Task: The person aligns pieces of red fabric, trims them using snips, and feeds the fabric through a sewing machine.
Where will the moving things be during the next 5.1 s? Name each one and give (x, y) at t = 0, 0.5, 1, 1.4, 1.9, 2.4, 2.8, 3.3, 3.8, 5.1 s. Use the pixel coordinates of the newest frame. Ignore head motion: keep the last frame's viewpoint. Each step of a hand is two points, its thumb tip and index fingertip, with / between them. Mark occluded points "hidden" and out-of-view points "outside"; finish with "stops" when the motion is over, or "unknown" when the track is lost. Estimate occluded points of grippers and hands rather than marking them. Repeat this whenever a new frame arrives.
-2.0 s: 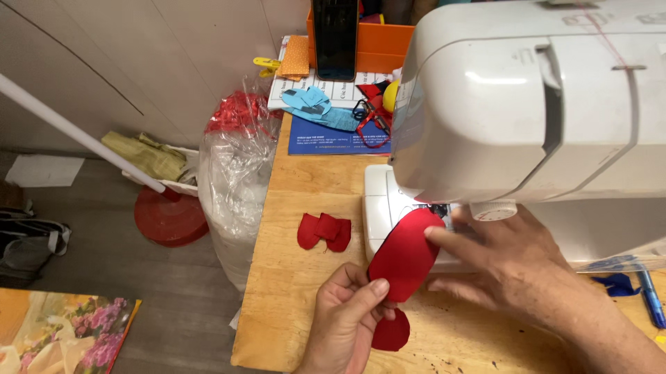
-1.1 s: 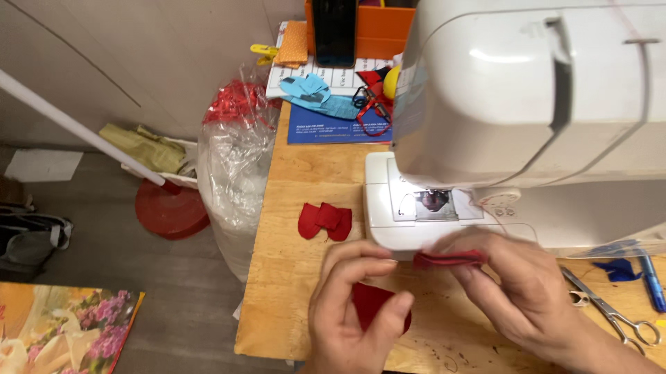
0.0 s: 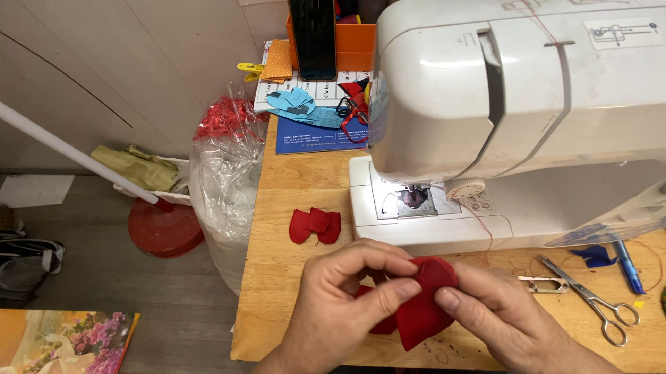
layered red oval fabric: (425, 300) (419, 297) (483, 306) (554, 318) (535, 308) (454, 280) (440, 268) (404, 249) (395, 230) (417, 283)
left hand: (415, 284)/(414, 271) (411, 266)/(404, 259) (462, 264)/(457, 256) (540, 343)/(541, 338) (519, 314)/(516, 307) (432, 253)/(419, 233) (413, 241)/(400, 224) (393, 214)/(388, 199) (375, 187)/(379, 184) (402, 261)/(404, 255)
right hand: (442, 296)/(415, 291) (429, 308)/(400, 272) (506, 299)/(461, 298) (562, 306)/(567, 295) (541, 308)/(553, 292) (482, 297)/(485, 261) (485, 283)/(479, 250) (431, 296)/(411, 260) (404, 296)/(399, 244) (433, 265)/(426, 273)

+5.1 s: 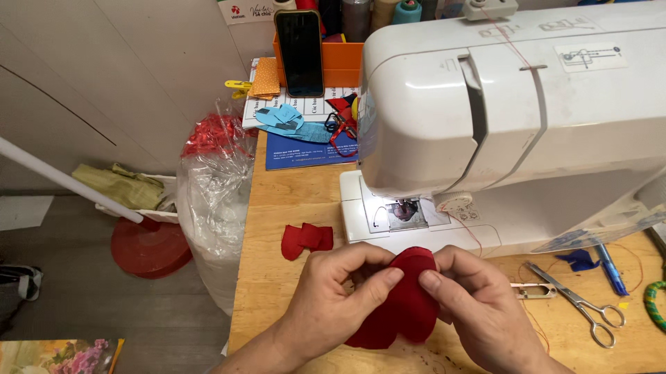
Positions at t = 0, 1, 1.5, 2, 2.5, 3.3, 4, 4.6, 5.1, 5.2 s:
layered red oval fabric: (412, 295) (381, 260) (387, 242) (384, 232) (396, 264) (416, 314) (416, 300) (393, 238) stops
left hand: (397, 274)/(399, 268) (382, 217)/(381, 218) (376, 203)/(369, 208) (370, 273)/(383, 260) (391, 271)/(390, 252) (413, 295)/(411, 294) (415, 299)/(411, 264) (371, 213)/(374, 229) (379, 251)/(388, 235) (374, 269)/(393, 233)
right hand: (427, 277)/(421, 284) (405, 295)/(398, 263) (395, 296)/(406, 262) (399, 282)/(409, 259) (419, 295)/(446, 253) (430, 311)/(423, 294) (429, 284)/(426, 287) (416, 271)/(410, 265) (418, 276)/(404, 269) (417, 277)/(404, 265)

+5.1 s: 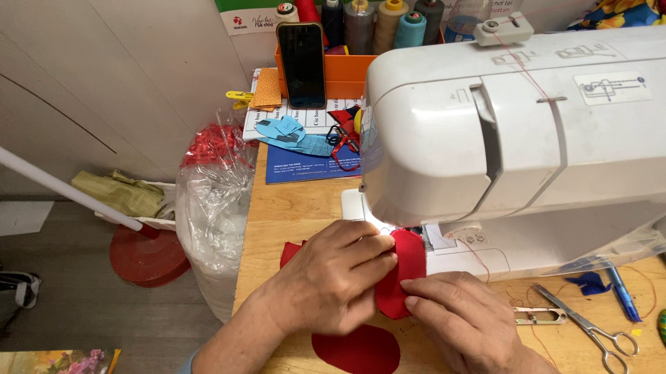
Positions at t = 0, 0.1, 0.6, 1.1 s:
left hand: (383, 282)/(393, 266) (377, 301)/(398, 263) (372, 256)/(395, 254) (376, 250)/(391, 250)
right hand: (424, 312)/(409, 302) (423, 313)/(409, 299) (422, 295)/(420, 285) (410, 295)/(412, 261)

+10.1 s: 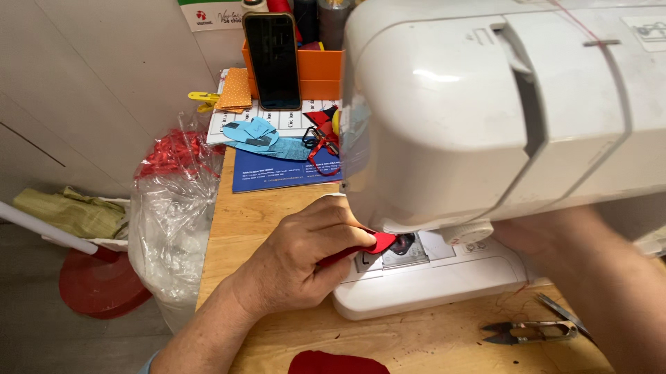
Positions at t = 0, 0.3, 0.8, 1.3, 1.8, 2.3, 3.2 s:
layered red oval fabric: (359, 247) (360, 254) (359, 258) (361, 259) (378, 256) (398, 258) (402, 274)
left hand: (349, 244)/(371, 245) (362, 250)/(381, 245) (360, 256)/(379, 247) (362, 258)/(380, 246) (372, 261)/(385, 245) (391, 266)/(397, 243) (405, 285)/(397, 244)
right hand: (475, 241)/(467, 218) (450, 273)/(435, 247) (399, 282)/(396, 249) (401, 282)/(398, 246) (404, 283)/(402, 245) (413, 280)/(406, 242) (419, 297)/(409, 249)

